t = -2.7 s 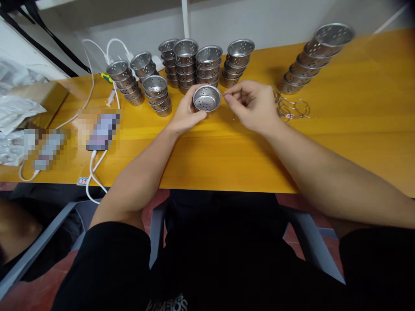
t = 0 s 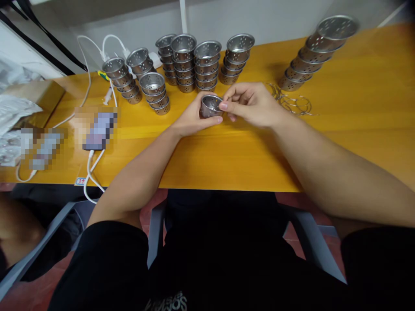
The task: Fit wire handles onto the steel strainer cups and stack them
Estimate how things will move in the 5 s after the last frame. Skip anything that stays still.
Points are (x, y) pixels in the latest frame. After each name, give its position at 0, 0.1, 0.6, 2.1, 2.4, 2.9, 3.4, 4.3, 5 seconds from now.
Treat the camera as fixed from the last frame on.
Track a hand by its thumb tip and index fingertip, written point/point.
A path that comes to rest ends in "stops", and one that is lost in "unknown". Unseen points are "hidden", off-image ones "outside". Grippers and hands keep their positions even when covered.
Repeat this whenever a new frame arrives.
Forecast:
perforated steel strainer cup: (211, 106) (210, 106) (211, 106) (209, 101) (209, 101) (216, 104) (218, 102) (225, 96) (225, 96)
perforated steel strainer cup: (152, 84) (152, 84) (152, 84) (152, 84) (152, 84) (152, 84) (158, 81) (157, 77) (159, 80)
left hand: (221, 120)/(215, 99) (219, 121)/(214, 97) (218, 120)/(214, 96) (213, 119)/(212, 87) (214, 116)/(207, 82) (174, 78)/(143, 53) (172, 84)/(149, 65) (163, 89)/(151, 61) (176, 83)/(153, 65)
right hand: (220, 114)/(223, 109) (218, 114)/(222, 110) (215, 117)/(221, 111) (206, 122)/(204, 107) (210, 114)/(210, 105) (216, 112)/(219, 108) (219, 110)/(220, 107) (250, 102)/(250, 100) (257, 100)/(253, 101)

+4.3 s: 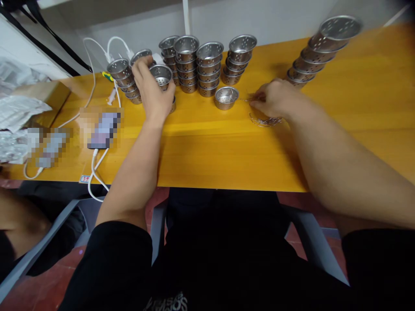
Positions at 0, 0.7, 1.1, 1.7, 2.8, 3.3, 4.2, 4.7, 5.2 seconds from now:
perforated steel strainer cup: (161, 77) (163, 80) (184, 72) (208, 96) (214, 98) (220, 106) (213, 104) stops
thin wire handle: hidden (253, 100) (254, 99) (265, 82) (235, 91) (229, 99) (223, 99) (219, 103) (221, 93)
left hand: (166, 90)/(154, 61) (179, 84)/(157, 66) (195, 90)/(164, 40) (217, 115)/(209, 80) (221, 108)/(213, 84) (229, 123)/(221, 89) (222, 118)/(221, 99) (223, 122)/(220, 96) (224, 116)/(217, 91)
right hand: (253, 101)/(252, 100) (260, 100)/(256, 101) (259, 97)/(258, 98) (265, 75)/(257, 75) (222, 89)/(231, 93) (214, 96)/(230, 99) (216, 102)/(225, 106) (215, 110)/(227, 107) (218, 100)/(223, 98)

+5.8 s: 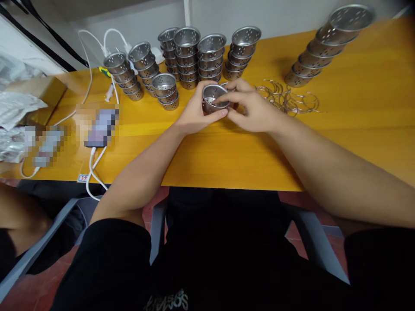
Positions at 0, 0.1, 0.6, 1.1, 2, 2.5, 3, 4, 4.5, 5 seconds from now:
perforated steel strainer cup: (214, 98) (214, 98) (238, 72) (228, 85) stops
perforated steel strainer cup: (164, 84) (164, 84) (164, 84) (164, 84) (169, 82) (168, 75) (205, 87) (209, 89) (209, 95) (212, 96)
thin wire handle: hidden hidden hidden hidden hidden (261, 91) hidden (243, 83) (240, 84) (238, 85)
left hand: (225, 114)/(218, 84) (225, 113)/(218, 83) (220, 110)/(214, 77) (220, 112)/(216, 87) (172, 93)/(163, 66) (178, 85)/(163, 55) (217, 98)/(201, 58) (215, 103)/(207, 77) (221, 111)/(210, 82) (223, 107)/(214, 84)
right hand: (217, 115)/(212, 108) (217, 115)/(212, 108) (238, 89)/(239, 82) (228, 96)/(231, 92) (254, 94)/(268, 82) (267, 97)/(264, 97) unknown

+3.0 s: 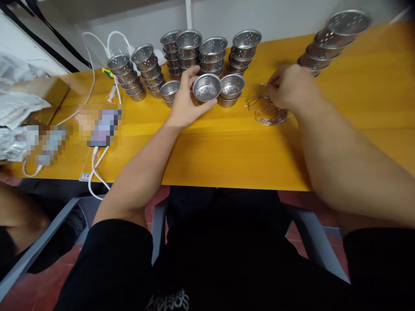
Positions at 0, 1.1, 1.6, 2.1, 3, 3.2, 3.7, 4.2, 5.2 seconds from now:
perforated steel strainer cup: (206, 88) (210, 90) (210, 96) (212, 97) (220, 100) (220, 100) (220, 100) (216, 101) (216, 97)
thin wire handle: hidden (243, 85) (240, 86) (239, 86) (232, 92) (232, 92) (231, 92) (224, 99) (226, 93)
left hand: (218, 99)/(202, 60) (215, 103)/(208, 78) (221, 112)/(211, 84) (223, 108)/(215, 85) (233, 115)/(222, 85) (231, 115)/(220, 87) (234, 116)/(221, 88) (224, 110)/(221, 93) (220, 107)/(215, 85)

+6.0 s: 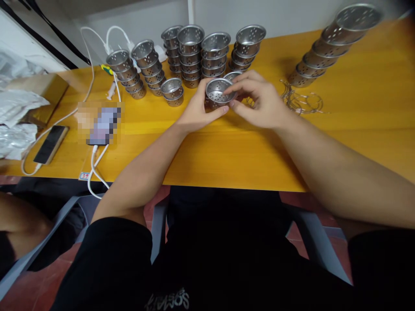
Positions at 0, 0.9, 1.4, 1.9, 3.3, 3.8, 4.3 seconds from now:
perforated steel strainer cup: (219, 92) (236, 73) stops
perforated steel strainer cup: (172, 88) (172, 88) (177, 86) (181, 85) (215, 94) stops
thin wire handle: hidden hidden hidden hidden hidden (258, 94) (275, 49)
left hand: (228, 104)/(220, 76) (223, 109)/(219, 88) (200, 91)/(200, 56) (186, 93)/(172, 71) (219, 111)/(216, 78) (217, 107)/(213, 74) (220, 106)/(216, 74)
right hand: (217, 111)/(224, 99) (242, 85)/(240, 82) (238, 93)/(241, 67) (252, 100)/(258, 92) (263, 104)/(262, 104) (261, 93)/(258, 93) (278, 57)/(268, 57)

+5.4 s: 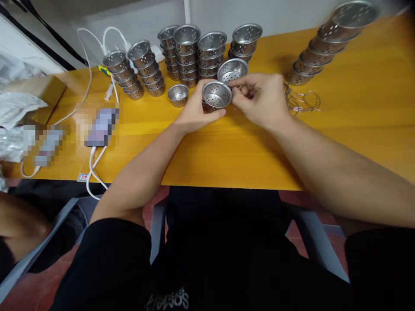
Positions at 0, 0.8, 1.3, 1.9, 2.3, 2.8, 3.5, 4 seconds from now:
perforated steel strainer cup: (217, 96) (220, 102) (215, 104) (217, 103) (215, 98) (214, 97) (249, 46) (236, 70)
thin wire handle: (230, 91) (227, 96) (219, 101) (222, 97) (222, 94) (217, 98) (239, 34) (232, 54)
left hand: (223, 106)/(218, 80) (230, 117)/(221, 88) (221, 119)/(220, 95) (218, 118)/(221, 93) (218, 110)/(215, 87) (221, 108)/(219, 82) (221, 109)/(214, 78) (225, 112)/(223, 80)
right hand: (224, 92)/(221, 90) (219, 96)/(220, 96) (220, 112)/(227, 106) (221, 102)/(224, 99) (220, 103)/(222, 100) (211, 122)/(216, 112) (243, 73)/(243, 66) (223, 98)/(231, 63)

